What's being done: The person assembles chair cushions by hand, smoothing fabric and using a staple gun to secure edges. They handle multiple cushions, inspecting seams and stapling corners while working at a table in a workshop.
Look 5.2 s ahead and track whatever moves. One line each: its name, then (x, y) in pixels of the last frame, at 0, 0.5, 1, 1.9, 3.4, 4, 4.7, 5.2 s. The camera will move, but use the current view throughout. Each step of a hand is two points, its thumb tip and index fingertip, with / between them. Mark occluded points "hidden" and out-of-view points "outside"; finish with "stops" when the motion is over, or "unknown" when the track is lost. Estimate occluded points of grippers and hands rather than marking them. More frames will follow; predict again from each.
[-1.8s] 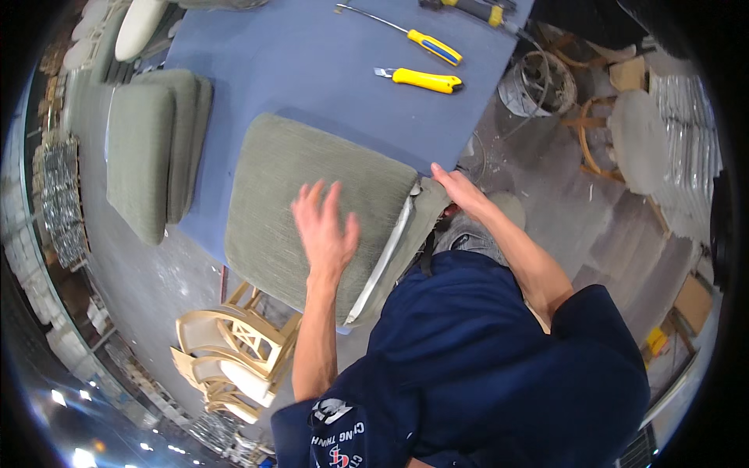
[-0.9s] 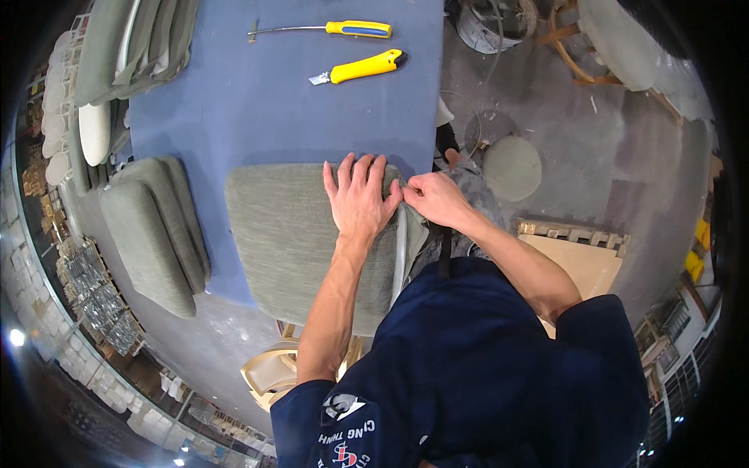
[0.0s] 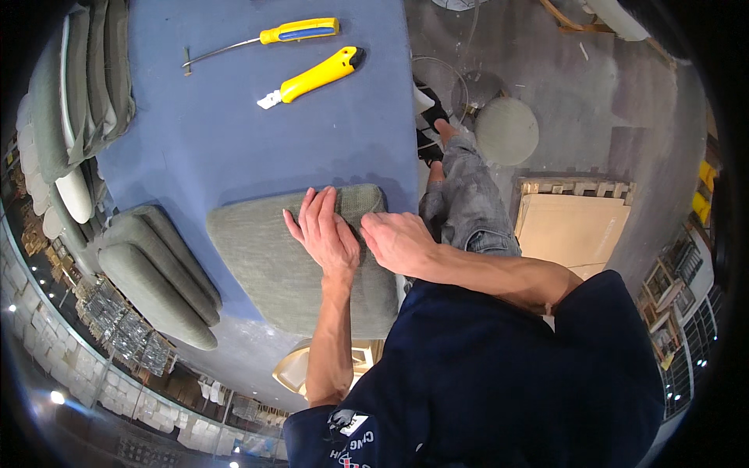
green fabric seat cushion: (304, 257) (263, 316) (236, 377) (284, 293) (312, 224) (313, 222) (248, 211) (36, 121)
left hand: (334, 216)/(332, 189) (222, 316)/(187, 299) (216, 403)/(189, 400) (296, 320)/(279, 318) (306, 299)/(309, 293) (303, 298)/(309, 293) (299, 321)/(291, 295) (46, 192)/(52, 210)
right hand: (366, 234)/(375, 233) (269, 346)/(277, 344) (257, 415)/(261, 420) (318, 346)/(337, 333) (279, 174)/(308, 156) (280, 162)/(306, 152) (215, 111)/(226, 98) unknown

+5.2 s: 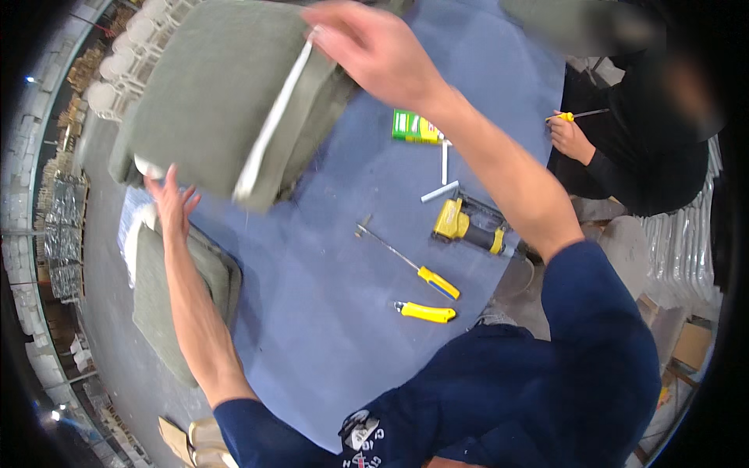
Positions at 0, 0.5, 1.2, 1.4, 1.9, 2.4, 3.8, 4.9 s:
green fabric seat cushion: (222, 99) (230, 86) stops
yellow and blue screwdriver: (425, 274) (425, 274) (422, 277) (472, 250) (671, 283) (686, 285) (569, 216) (407, 262)
left hand: (172, 169)/(154, 176) (225, 215)/(214, 212) (309, 337)/(302, 332) (311, 336)/(303, 333) (313, 341)/(302, 335) (312, 342)/(302, 336) (311, 343)/(300, 339) outside/(232, 463)
right hand: (319, 35)/(310, 24) (425, 342)/(423, 328) (429, 294)/(432, 277) (458, 269)/(466, 244) (664, 318)/(690, 255) (671, 355)/(700, 280) (527, 209)/(546, 184) (329, 333)/(321, 317)

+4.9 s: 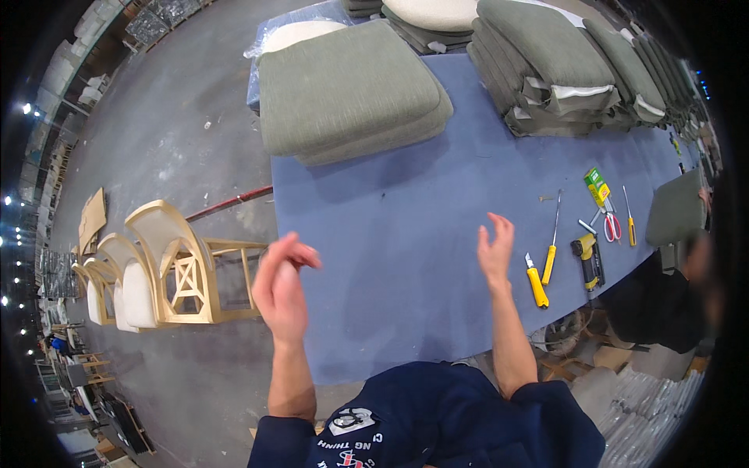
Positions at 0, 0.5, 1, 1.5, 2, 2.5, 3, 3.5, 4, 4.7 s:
green fabric seat cushion: (345, 88) (346, 88) (342, 95) (368, 276) (410, 315) (359, 301) (355, 282) (363, 299) (346, 278) (354, 317)
left hand: (288, 270)/(296, 246) (258, 159)/(263, 154) (214, 135)/(225, 122) (242, 366)/(249, 319) (303, 447)/(303, 375) (432, 437)/(388, 422) (450, 403)/(446, 361) (462, 395)/(458, 353) (430, 404)/(428, 354) (260, 370)/(234, 329)
right hand: (483, 231)/(493, 213) (433, 86)/(445, 77) (464, 45)/(463, 46) (519, 158)/(509, 166) (520, 201)/(521, 177) (321, 240)/(307, 236) (448, 307)/(433, 299) (477, 341)/(438, 309) (457, 293)/(435, 287) (372, 301)/(360, 280)

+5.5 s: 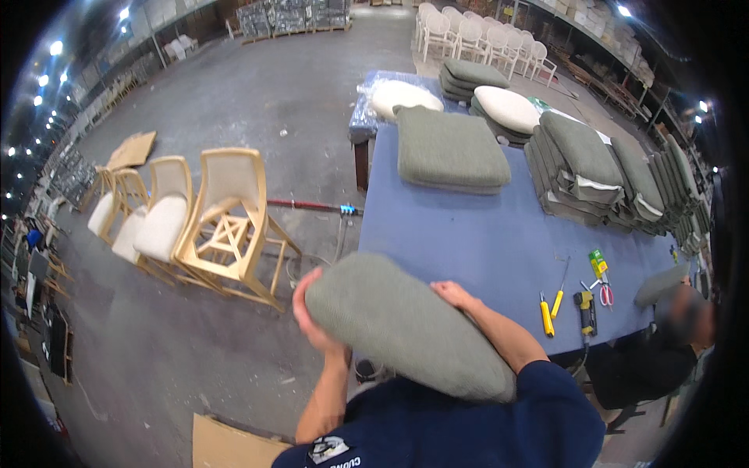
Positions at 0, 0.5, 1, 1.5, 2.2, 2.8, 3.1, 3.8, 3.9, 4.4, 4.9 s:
green fabric seat cushion: (404, 328) (420, 366) (384, 349) (328, 328) (396, 347) (360, 367) (402, 353) (390, 354) (374, 385) (408, 333) (403, 335)
left hand: (312, 297)/(314, 277) (340, 412)/(352, 375) (348, 404)/(350, 362) (310, 348)/(300, 316) (321, 342)/(337, 328) (309, 329)/(327, 321) (313, 305)/(332, 303) (307, 314)/(328, 311) (305, 330)/(325, 323) (332, 338)/(345, 327) (325, 335)/(335, 328)
right hand: (432, 285)/(435, 291) (400, 306)/(402, 313) (378, 304)/(384, 310) (321, 315)/(337, 319) (307, 327)/(325, 331) (318, 326)/(324, 320) (304, 316)/(316, 312) (295, 314)/(312, 311) (297, 319)/(314, 316) (319, 328)/(341, 326) (317, 321)/(336, 319)

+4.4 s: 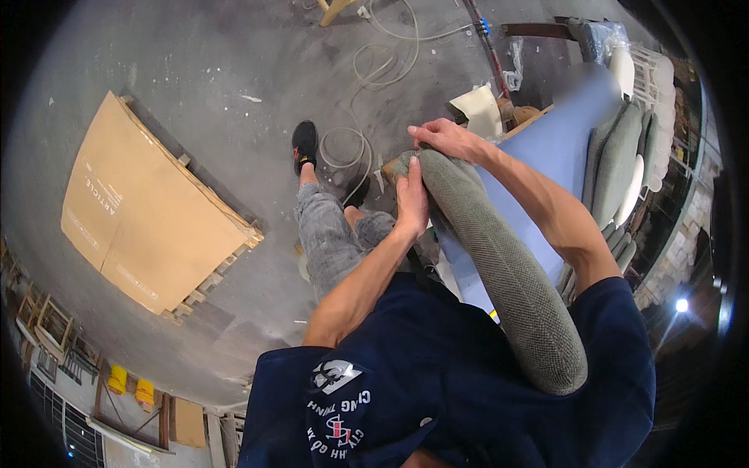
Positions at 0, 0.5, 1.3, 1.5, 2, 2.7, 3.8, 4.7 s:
green fabric seat cushion: (497, 269) (496, 269) (502, 250) (508, 251) (615, 345) (598, 340) (608, 363) (595, 356)
left hand: (410, 160)/(431, 159) (408, 149)/(424, 150) (379, 163)/(374, 154) (407, 166)/(422, 162) (680, 293)/(678, 273) (628, 308)/(648, 254) (576, 396)/(632, 363) (621, 375)/(672, 310)
right hand: (410, 133)/(424, 149) (410, 117)/(427, 137) (415, 114)/(423, 132) (424, 107)/(430, 117) (682, 340)/(683, 275) (652, 300)/(655, 238) (642, 340)/(662, 277) (650, 315)/(668, 250)

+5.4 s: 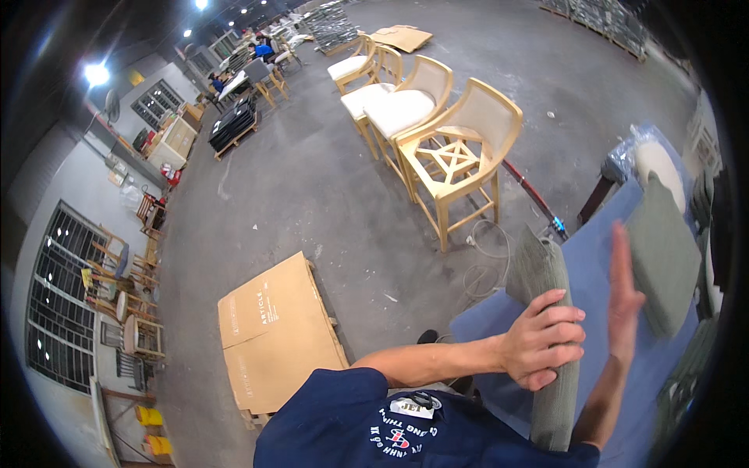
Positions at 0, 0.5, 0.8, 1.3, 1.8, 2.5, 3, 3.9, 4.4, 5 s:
green fabric seat cushion: (548, 333) (544, 358) (537, 359) (551, 379) (518, 367) (520, 360) (581, 358) (600, 305) (597, 322) (578, 340)
left hand: (548, 374)/(577, 346) (540, 377)/(560, 356) (533, 385)/(538, 348) (510, 374)/(528, 343) (499, 273)/(516, 248) (464, 251)/(479, 232) (529, 296)/(532, 300) (598, 238)/(603, 213) (604, 177)/(617, 199) (603, 173)/(612, 188)
right hand: (638, 316)/(616, 242) (571, 309)/(562, 288) (567, 325)/(551, 301) (566, 342)/(564, 335) (555, 378)/(551, 381) (589, 360)/(591, 366) (605, 443)/(654, 386) (542, 416)/(592, 351) (550, 427)/(600, 360) (592, 188)/(611, 170)

